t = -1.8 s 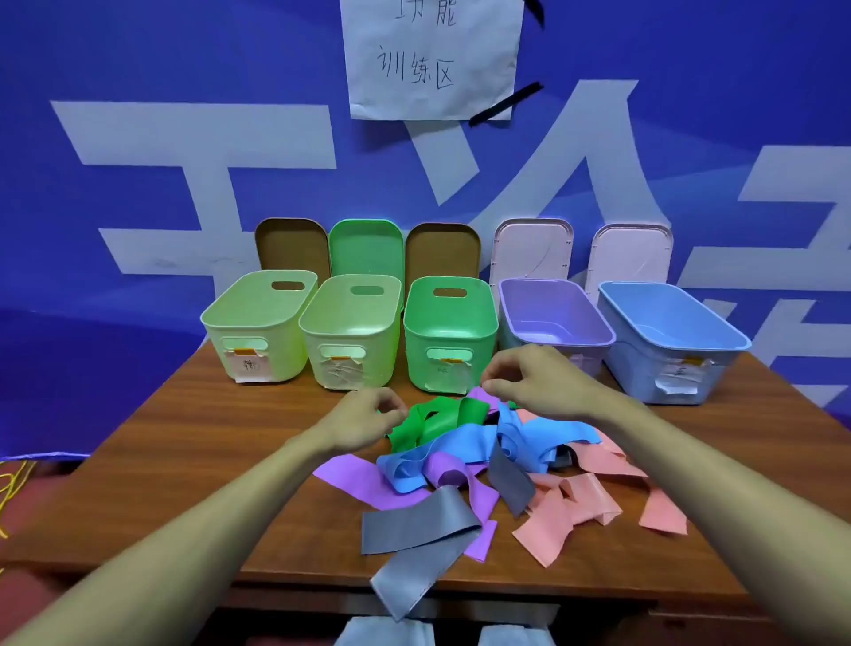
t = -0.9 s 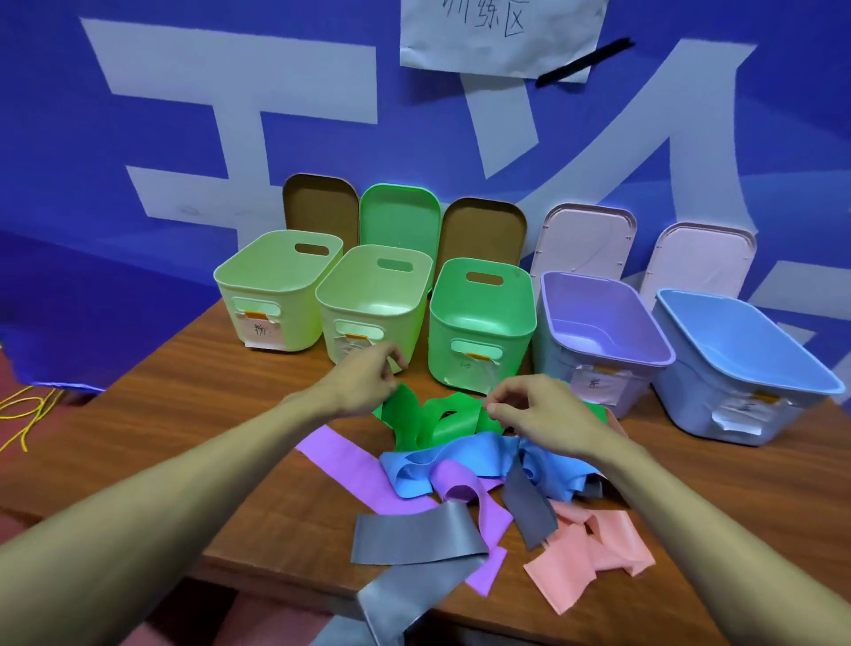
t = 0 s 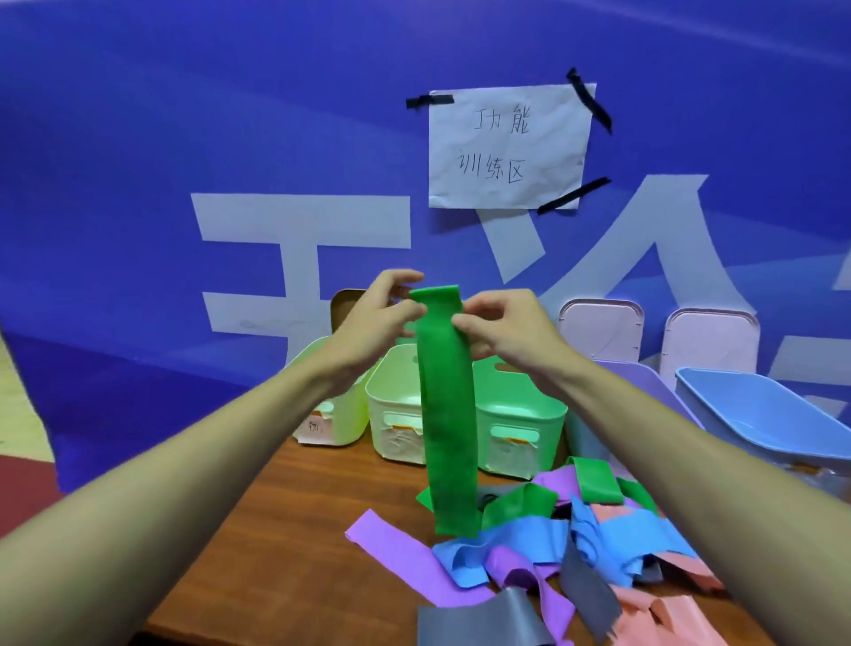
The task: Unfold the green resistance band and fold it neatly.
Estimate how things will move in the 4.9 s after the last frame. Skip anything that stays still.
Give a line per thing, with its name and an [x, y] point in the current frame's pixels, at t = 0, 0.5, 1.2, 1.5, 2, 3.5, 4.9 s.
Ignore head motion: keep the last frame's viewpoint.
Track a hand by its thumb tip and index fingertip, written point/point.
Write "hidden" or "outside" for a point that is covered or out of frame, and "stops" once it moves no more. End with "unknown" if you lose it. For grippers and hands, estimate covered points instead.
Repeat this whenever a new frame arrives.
green resistance band: [448, 406] [407, 448] [338, 549] [336, 557] [321, 577] stops
green resistance band: [519, 503] [519, 503] [519, 503] [519, 503] [519, 503] [463, 517] [507, 433]
left hand: [431, 307]/[431, 278] [407, 475]/[417, 458] [321, 577]/[318, 561] [318, 574]/[320, 549] [292, 583]/[298, 568] [326, 520]/[338, 510] [513, 440]/[495, 420]
right hand: [454, 319]/[450, 319] [423, 339]/[416, 332] [371, 475]/[368, 464] [390, 488]/[391, 466] [387, 526]/[358, 515] [425, 475]/[413, 471] [493, 324]/[490, 324]

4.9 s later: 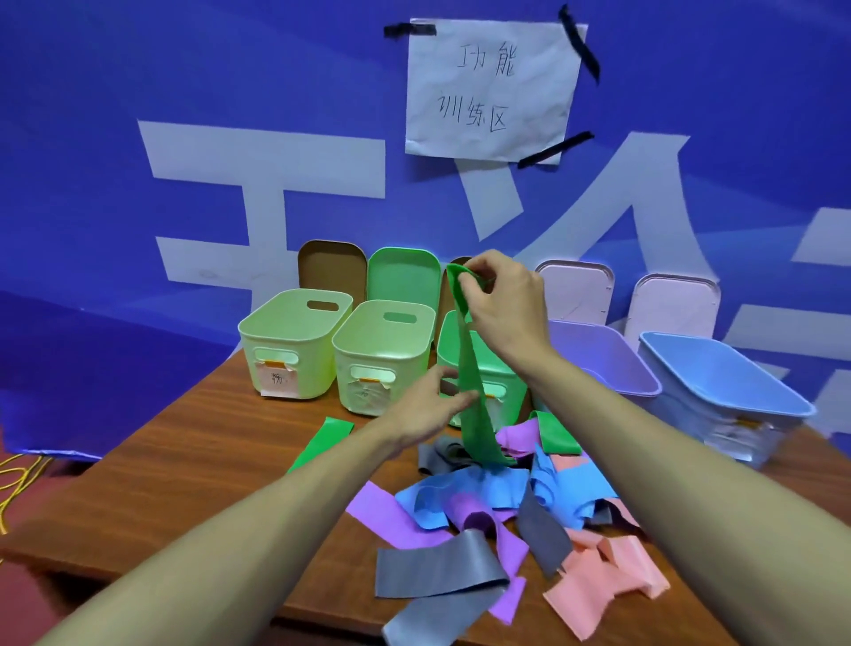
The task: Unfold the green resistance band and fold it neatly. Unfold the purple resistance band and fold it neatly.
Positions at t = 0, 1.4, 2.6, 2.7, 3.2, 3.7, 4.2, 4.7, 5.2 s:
green resistance band: [472, 380] [266, 491] [291, 488] stops
purple resistance band: [390, 519] [390, 519] [390, 519] [384, 513] [380, 508] [411, 438] [442, 368] [371, 398] [330, 525]
left hand: [479, 390]/[462, 371] [257, 536]/[263, 527] [302, 504]/[322, 463] [302, 498]/[320, 458] [303, 497]/[317, 457] [345, 465]/[350, 452] [442, 426]/[440, 425] [355, 414]/[370, 412] [340, 540]/[337, 531]
right hand: [464, 270]/[462, 271] [341, 395]/[345, 391] [341, 457]/[337, 461] [335, 468]/[337, 467] [361, 454]/[364, 459] [412, 370]/[416, 354] [462, 284]/[464, 280] [459, 324]/[451, 311] [391, 426]/[382, 419]

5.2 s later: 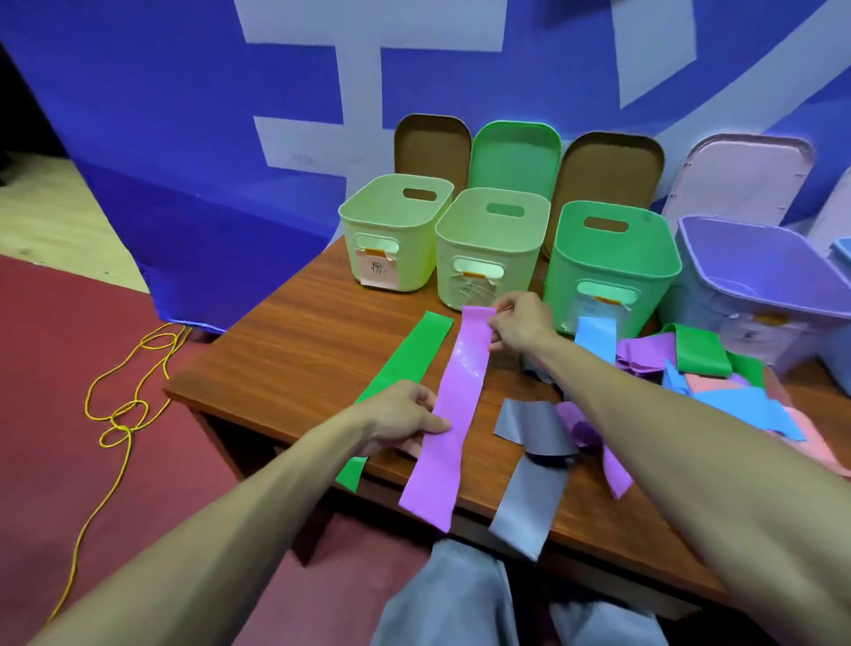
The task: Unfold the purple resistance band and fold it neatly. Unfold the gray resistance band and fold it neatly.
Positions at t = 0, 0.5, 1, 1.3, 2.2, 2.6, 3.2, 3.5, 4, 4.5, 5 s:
gray resistance band: [555, 358] [555, 358] [555, 358] [564, 364] [639, 346] [671, 325] [690, 265] [710, 284] [638, 303] [647, 272] [581, 237]
dark gray resistance band: [570, 356] [567, 358] [564, 359] [594, 371] [668, 338] [674, 353] [564, 375] stops
left hand: [447, 427]/[445, 419] [445, 428]/[445, 390] [497, 388]/[508, 385] [534, 361]/[528, 358] [616, 322]/[605, 320] [691, 269]/[674, 279] [673, 166]/[669, 142] [622, 170]/[604, 150] [558, 257]/[549, 292] [508, 279]/[539, 223] [526, 292]/[539, 282]
right hand: [498, 325]/[488, 317] [508, 333]/[499, 326] [559, 365]/[554, 340] [594, 380]/[603, 350] [688, 334]/[715, 332] [726, 316]/[725, 295] [720, 244]/[707, 239] [645, 307]/[664, 321] [625, 202]/[623, 196] [583, 156]/[587, 164] [586, 96]/[584, 103]

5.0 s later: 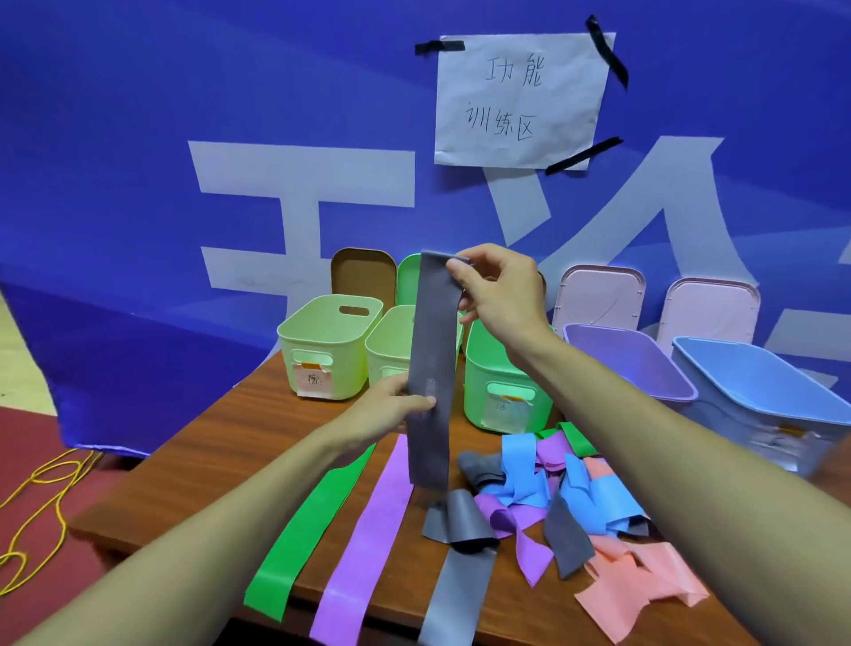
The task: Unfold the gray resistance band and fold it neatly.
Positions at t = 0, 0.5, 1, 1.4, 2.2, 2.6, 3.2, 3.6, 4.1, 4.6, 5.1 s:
gray resistance band: [432, 370] [286, 433] [242, 468] [251, 470] [270, 484] [270, 484] [270, 484] [270, 484] hidden hidden hidden
gray resistance band: [461, 553] [461, 553] [461, 553] [461, 553] [465, 558] [464, 521] [445, 416] [369, 424] [260, 477] [261, 490] [253, 499]
left hand: [434, 398]/[443, 390] [285, 453]/[272, 458] [258, 494]/[258, 487] [255, 499]/[255, 456] [437, 514]/[433, 506] [446, 431]/[446, 421] [446, 417]/[462, 435] [352, 461]/[364, 455] [223, 505]/[236, 502] [219, 515]/[233, 491] [348, 474]/[357, 470]
right hand: [453, 263]/[452, 267] [377, 364]/[381, 358] [336, 411]/[332, 403] [352, 418]/[345, 416] [468, 494]/[464, 492] [459, 440]/[473, 452] [460, 340]/[463, 342] [427, 345]/[426, 340] [321, 401]/[319, 395] [324, 424]/[321, 417] [389, 433]/[383, 434]

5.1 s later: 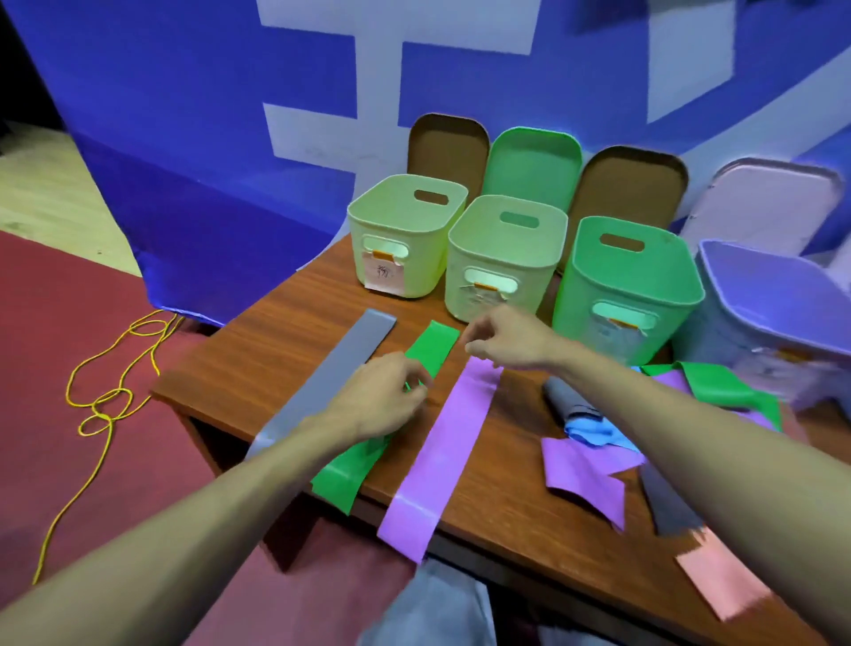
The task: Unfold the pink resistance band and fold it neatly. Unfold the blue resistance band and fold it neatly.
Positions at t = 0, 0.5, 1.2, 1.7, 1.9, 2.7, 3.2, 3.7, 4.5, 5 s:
purple resistance band: [588, 473] [577, 478] [662, 418] [638, 406] [586, 423] [455, 446] [447, 444] [469, 462] [548, 494] [548, 494]
blue resistance band: [598, 432] [598, 432] [598, 432] [598, 432] [598, 432] [598, 432] [598, 432] [598, 432] [654, 430] [710, 429]
dark gray resistance band: [568, 398] [568, 398] [568, 398] [568, 398] [568, 398] [568, 398] [568, 398] [568, 398] [568, 398] [595, 405]
left hand: [422, 384]/[430, 381] [561, 460]/[560, 442] [623, 394]/[622, 390] [594, 406]/[597, 418] [553, 408]/[557, 419] [437, 463]/[437, 441] [432, 455]/[450, 393] [448, 438]/[452, 412] [560, 463]/[557, 429] [573, 410]/[564, 388]
right hand: [470, 346]/[461, 346] [582, 473]/[582, 459] [667, 379]/[647, 379] [700, 291]/[669, 289] [660, 304]/[628, 304] [480, 358]/[481, 331] [477, 363]/[477, 331] [545, 373]/[543, 364] [666, 413]/[640, 389] [750, 368]/[720, 346]

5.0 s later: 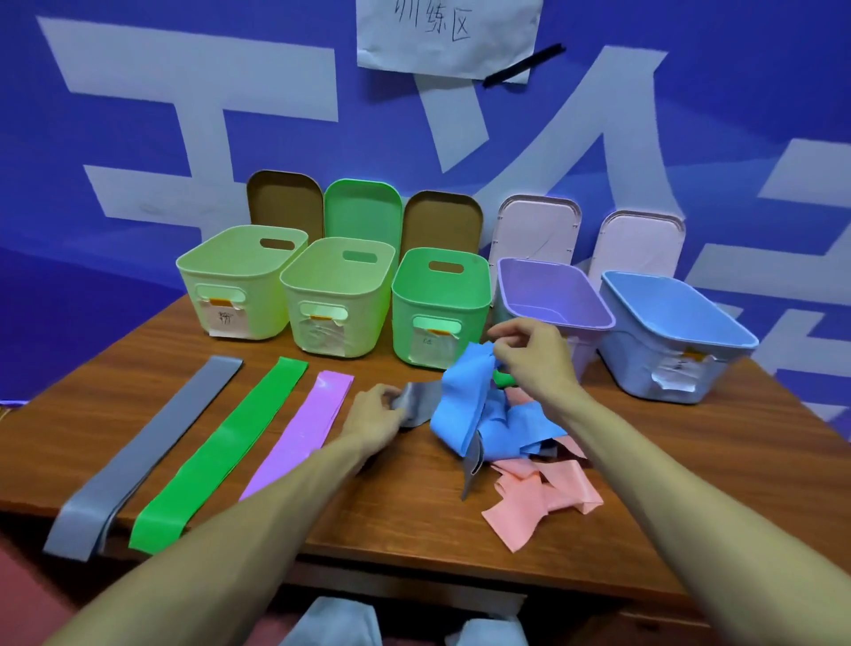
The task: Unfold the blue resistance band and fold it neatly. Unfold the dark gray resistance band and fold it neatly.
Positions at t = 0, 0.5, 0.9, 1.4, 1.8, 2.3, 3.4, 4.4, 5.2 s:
blue resistance band: [464, 397] [522, 369] [485, 341] [392, 352] [408, 392] [405, 380] [363, 397] [354, 467] [350, 462]
dark gray resistance band: [418, 402] [483, 396] [449, 401] [396, 423] [396, 423] [396, 423] [396, 423] [396, 423] [424, 393]
left hand: [404, 411]/[399, 394] [481, 422]/[497, 398] [432, 438]/[448, 414] [357, 295]/[393, 322] [372, 323]/[378, 313] [394, 290]/[392, 260] [357, 436]/[374, 429] [341, 484]/[356, 421] [376, 486]/[367, 443]
right hand: [507, 347]/[486, 335] [548, 316]/[535, 295] [513, 282]/[507, 256] [409, 294]/[401, 267] [410, 325]/[400, 296] [425, 325]/[420, 323] [398, 267]/[398, 268] [390, 377]/[389, 373] [437, 374]/[434, 360]

